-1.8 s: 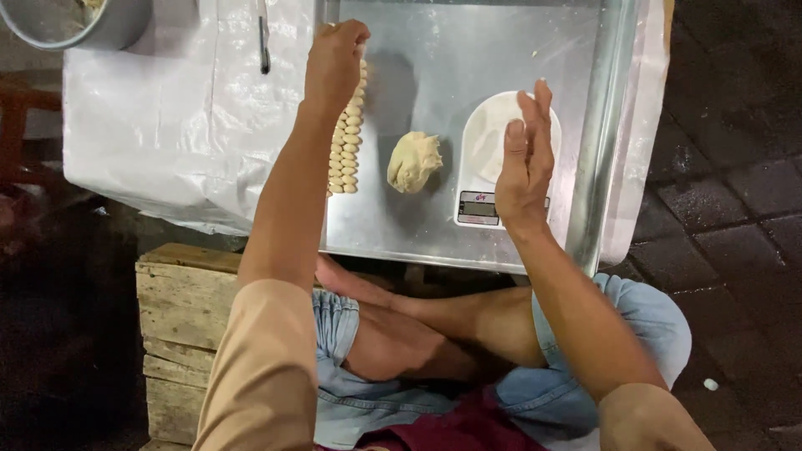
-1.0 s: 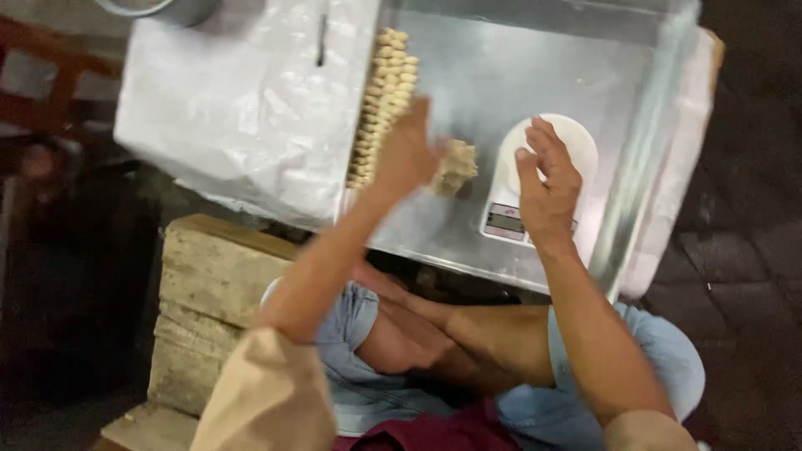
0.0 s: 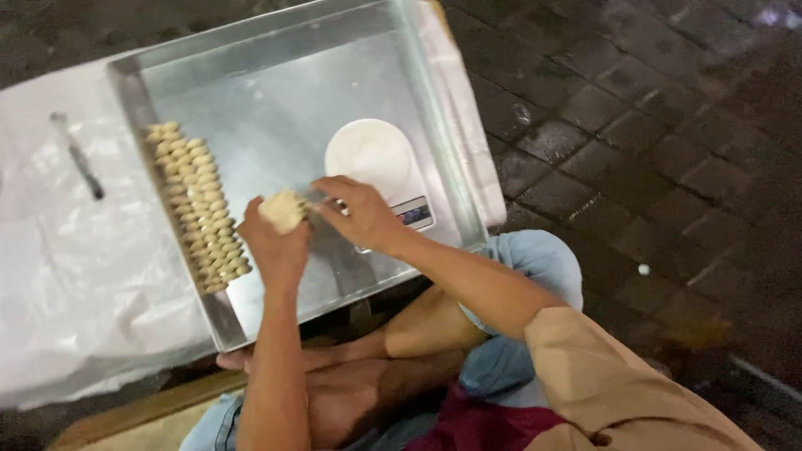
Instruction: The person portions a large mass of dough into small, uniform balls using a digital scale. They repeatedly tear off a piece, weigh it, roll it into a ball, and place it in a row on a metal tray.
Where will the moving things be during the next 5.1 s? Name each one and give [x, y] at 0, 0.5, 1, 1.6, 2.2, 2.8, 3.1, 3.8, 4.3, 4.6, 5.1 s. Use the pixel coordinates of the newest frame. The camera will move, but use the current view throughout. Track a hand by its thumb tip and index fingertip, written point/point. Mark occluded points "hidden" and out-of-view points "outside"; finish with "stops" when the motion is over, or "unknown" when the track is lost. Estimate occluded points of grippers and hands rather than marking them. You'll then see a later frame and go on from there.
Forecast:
large lump of dough: [283, 212] [296, 202] [296, 205] [272, 219] [255, 228] [245, 231] [257, 236] [188, 277] stops
small dough ball: hidden hidden hidden hidden [322, 206] [332, 176] [355, 166] [349, 169] [315, 200] [312, 199] [319, 210]
left hand: [304, 222]/[259, 198] [318, 223]/[272, 188] [316, 224]/[266, 191] [314, 225]/[273, 192] [310, 221]/[272, 199] [305, 228]/[263, 208] [321, 232]/[275, 206] [297, 212]/[279, 190] [313, 200]/[313, 199] [311, 205]/[307, 191] [308, 204]/[318, 214]
right hand: [318, 207]/[310, 186] [309, 203]/[306, 183] [316, 209]/[312, 192] [323, 207]/[317, 195] [325, 207]/[318, 194] [333, 181]/[333, 164] [356, 171]/[352, 157] [350, 176]/[347, 168] [325, 200]/[314, 197] [315, 204]/[314, 190] [321, 217]/[320, 198]

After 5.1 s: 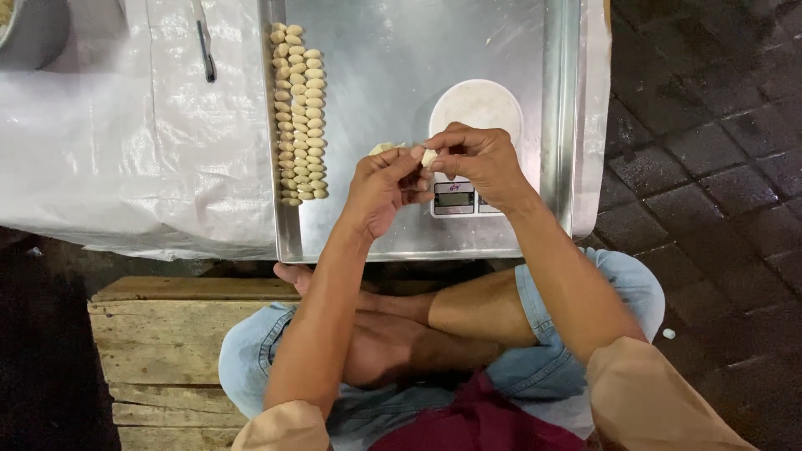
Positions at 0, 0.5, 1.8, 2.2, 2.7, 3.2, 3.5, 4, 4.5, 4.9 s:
left hand: [421, 148]/[425, 163] [431, 163]/[439, 166] [438, 174]/[478, 164] [415, 151]/[462, 143] [372, 130]/[444, 118] [424, 233]/[434, 155] [390, 149]/[424, 129] [422, 169]/[444, 168] [415, 154]/[448, 130] [427, 169]/[456, 146]
right hand: [429, 166]/[433, 147] [442, 149]/[438, 109] [440, 217]/[455, 118] [427, 223]/[446, 123] [418, 270]/[414, 158] [439, 227]/[443, 125] [425, 257]/[416, 154] [448, 226]/[447, 128] [457, 209]/[453, 127] [441, 204]/[457, 119]

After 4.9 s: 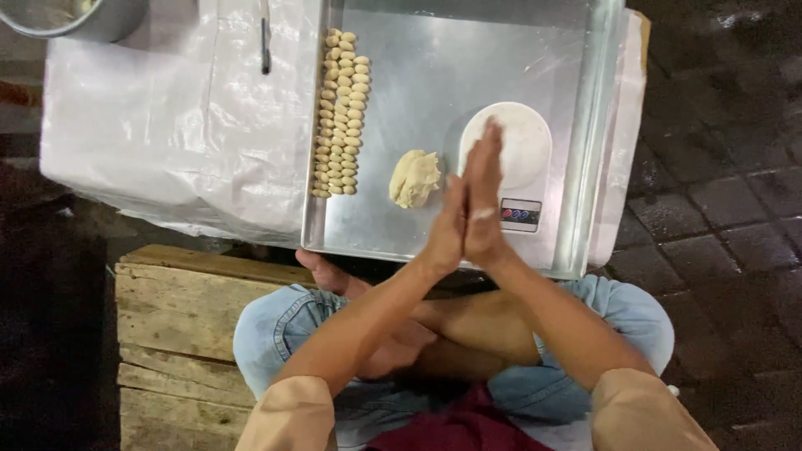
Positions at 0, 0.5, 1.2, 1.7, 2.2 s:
small dough ball: hidden [472, 214] [363, 47] stops
left hand: [459, 175]/[488, 158] [470, 194]/[482, 191] [358, 49]/[371, 37] [332, 58]/[350, 22] [454, 331]/[454, 330]
right hand: [471, 206]/[497, 130] [516, 160]/[536, 100] [549, 121]/[535, 97] [542, 124]/[530, 113] [677, 216]/[655, 240]

